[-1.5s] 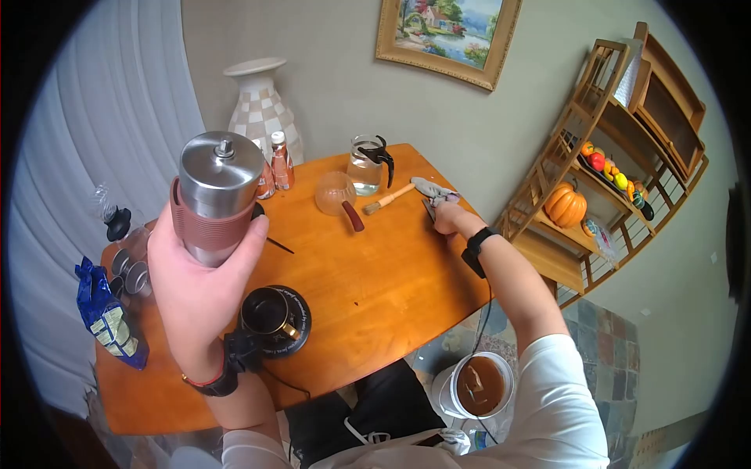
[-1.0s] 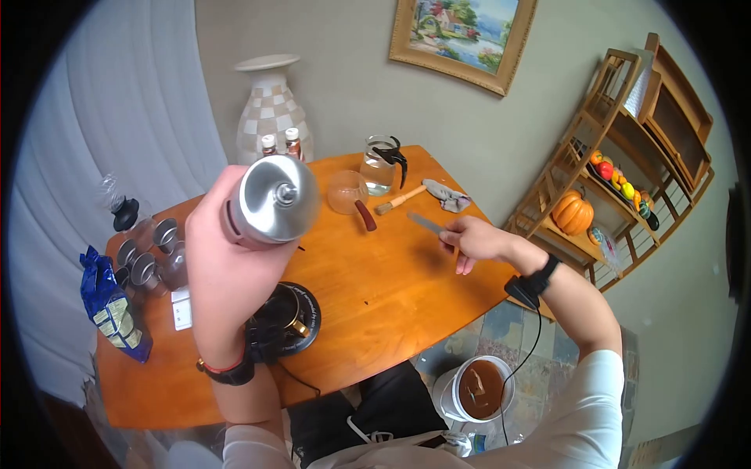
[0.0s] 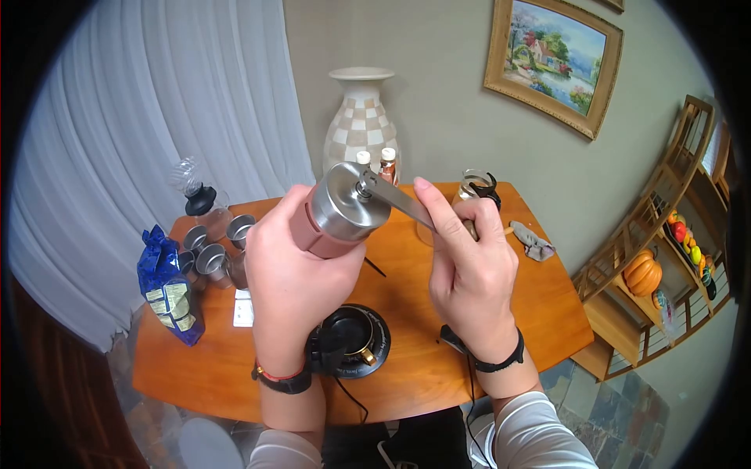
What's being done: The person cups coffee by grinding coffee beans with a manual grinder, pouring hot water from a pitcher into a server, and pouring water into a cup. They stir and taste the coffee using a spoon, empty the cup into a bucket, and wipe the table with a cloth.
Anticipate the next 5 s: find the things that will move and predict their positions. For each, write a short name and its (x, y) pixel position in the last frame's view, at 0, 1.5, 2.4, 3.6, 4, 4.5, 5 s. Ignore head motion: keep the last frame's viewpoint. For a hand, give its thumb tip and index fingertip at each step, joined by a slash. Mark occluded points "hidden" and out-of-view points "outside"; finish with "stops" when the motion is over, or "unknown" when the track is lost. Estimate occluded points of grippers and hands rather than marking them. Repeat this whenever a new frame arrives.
steel manual coffee grinder with brown grip: (338, 215) (415, 310) (372, 308) (389, 288) (434, 316) (363, 233) (441, 285)
metal crank handle with wooden knob: (405, 204) (483, 264) (464, 299) (491, 332) (500, 260) (469, 284) (497, 227)
left hand: (358, 227)/(337, 201) (407, 317)/(413, 294) (396, 329)/(383, 282) (419, 322)/(410, 278) (421, 324)/(433, 300) (382, 256)/(370, 228) (432, 293)/(436, 267)
right hand: (443, 236)/(423, 183) (524, 207)/(485, 181) (517, 263)/(512, 226) (558, 387)/(561, 367) (561, 232)/(529, 165) (537, 396)/(452, 214) (579, 249)/(534, 149)

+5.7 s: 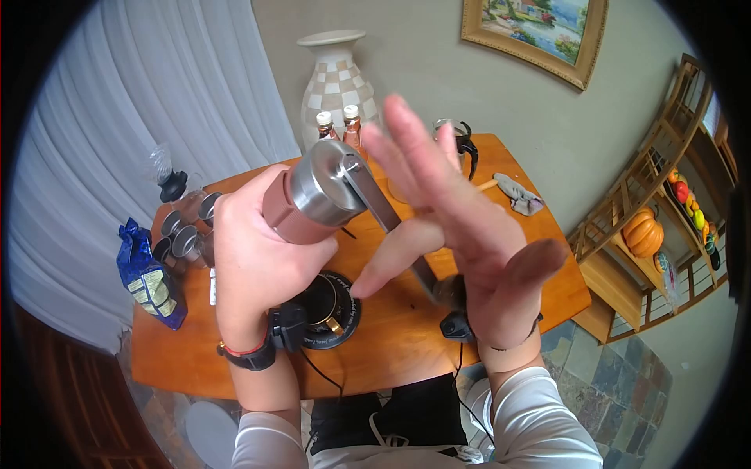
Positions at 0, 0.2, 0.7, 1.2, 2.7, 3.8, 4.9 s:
steel manual coffee grinder with brown grip: (311, 196) (315, 201) (393, 269) (316, 195) (397, 283) (367, 225) (382, 232)
metal crank handle with wooden knob: (392, 225) (409, 204) (451, 190) (424, 201) (469, 199) (437, 185) (466, 185)
left hand: (326, 228)/(317, 185) (331, 230)/(322, 186) (388, 281)/(388, 255) (337, 225)/(329, 185) (375, 292)/(384, 254) (348, 245)/(330, 227) (353, 250)/(335, 237)
right hand: (517, 247)/(395, 109) (593, 230)/(442, 87) (588, 183)/(483, 70) (613, 210)/(407, 118) (636, 220)/(510, 63) unknown

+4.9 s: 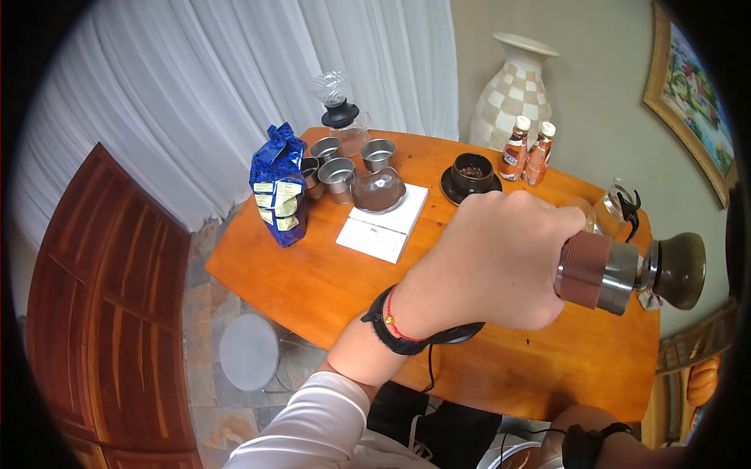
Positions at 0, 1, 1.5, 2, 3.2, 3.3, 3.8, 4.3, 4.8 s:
steel manual coffee grinder with brown grip: (590, 272) (591, 275) (573, 263) (572, 221) (559, 309) (563, 319) (554, 310) (530, 244) (538, 194)
metal crank handle with wooden knob: (669, 271) (673, 276) (626, 317) (658, 299) (625, 289) (640, 297) (617, 291) (598, 261) (619, 279)
left hand: (555, 274)/(551, 255) (547, 279)/(548, 254) (541, 260)/(550, 241) (564, 238)/(558, 215) (540, 316)/(569, 284) (532, 310)/(548, 289) (539, 314)/(557, 282) (538, 271)/(551, 225) (523, 223)/(529, 192)

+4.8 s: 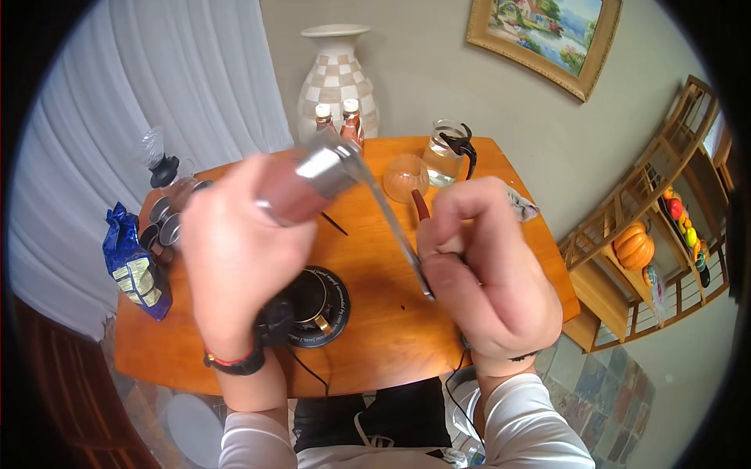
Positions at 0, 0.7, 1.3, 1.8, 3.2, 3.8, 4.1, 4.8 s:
steel manual coffee grinder with brown grip: (302, 183) (272, 174) (360, 252) (359, 304) (333, 282) (313, 201) (335, 283) (333, 202)
metal crank handle with wooden knob: (397, 229) (388, 214) (435, 298) (448, 246) (431, 264) (405, 256) (435, 267) (421, 264)
left hand: (296, 216)/(290, 186) (294, 211)/(276, 166) (333, 271)/(328, 246) (352, 315)/(360, 277) (341, 287)/(341, 235) (323, 235)/(307, 193) (348, 299)/(347, 247) (329, 221)/(313, 197)
right hand: (443, 228)/(441, 213) (473, 267)/(457, 218) (444, 357)/(478, 313) (462, 185)/(482, 156) (465, 253)/(480, 224) (435, 327)/(451, 290) (473, 256)/(488, 226) (448, 331)/(462, 298)

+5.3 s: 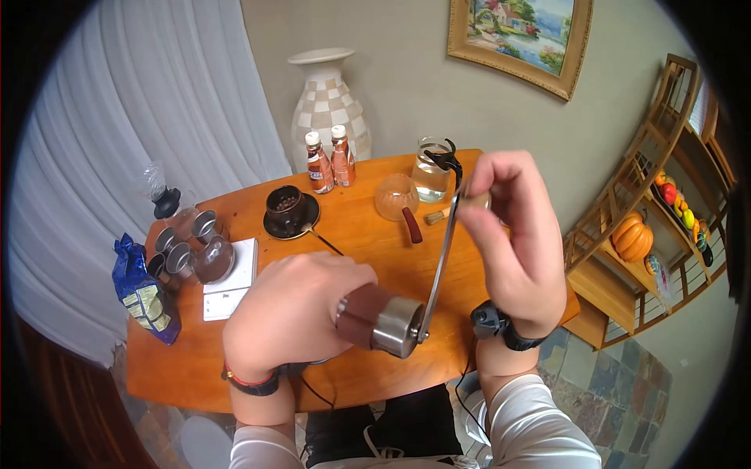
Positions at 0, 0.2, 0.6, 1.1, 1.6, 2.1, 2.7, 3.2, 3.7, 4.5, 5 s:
steel manual coffee grinder with brown grip: (375, 320) (359, 274) (313, 229) (381, 298) (306, 245) (370, 282) (312, 247) (315, 249) (230, 244) (277, 247) (231, 233)
metal crank handle with wooden knob: (441, 264) (425, 287) (414, 263) (449, 269) (400, 257) (423, 245) (401, 238) (396, 244) (481, 166) (463, 220) (470, 219)
left hand: (359, 319)/(362, 295) (325, 294)/(329, 270) (318, 256)/(303, 212) (353, 312)/(354, 290) (325, 262)/(304, 215) (341, 300)/(345, 272) (323, 264)/(309, 213) (326, 267)/(311, 218) (275, 260)/(241, 210) (309, 260)/(276, 215) (308, 236)/(270, 202)
right hand: (458, 211)/(472, 186) (436, 312)/(454, 275) (450, 316)/(454, 275) (460, 266)/(486, 216) (439, 288)/(436, 238) (439, 235)/(433, 193) (433, 254)/(426, 223) (389, 263)/(380, 256) (472, 146)/(463, 153) (474, 207)/(472, 211) (482, 213)/(481, 214)

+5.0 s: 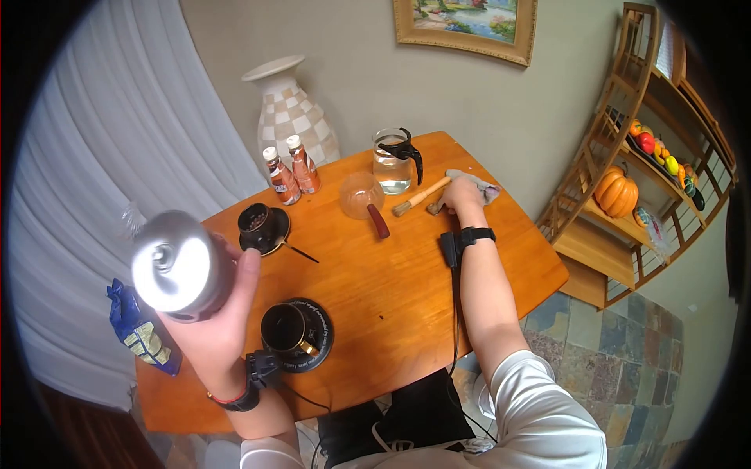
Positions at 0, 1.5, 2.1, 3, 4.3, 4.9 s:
steel manual coffee grinder with brown grip: (184, 270) (248, 323) (246, 338) (240, 299) (141, 303) (142, 290)
steel grounds cup of the grinder: hidden hidden hidden hidden (341, 177) (358, 180)
left hand: (251, 259)/(211, 235) (275, 307)/(229, 276) (288, 337)/(240, 318) (222, 278)/(193, 263) (108, 285)/(107, 258) (107, 273)/(110, 244)
right hand: (451, 195)/(451, 196) (286, 353)/(259, 324) (287, 355)/(274, 331) (270, 275)/(271, 251) (343, 203)/(345, 164) (368, 176)/(352, 170)

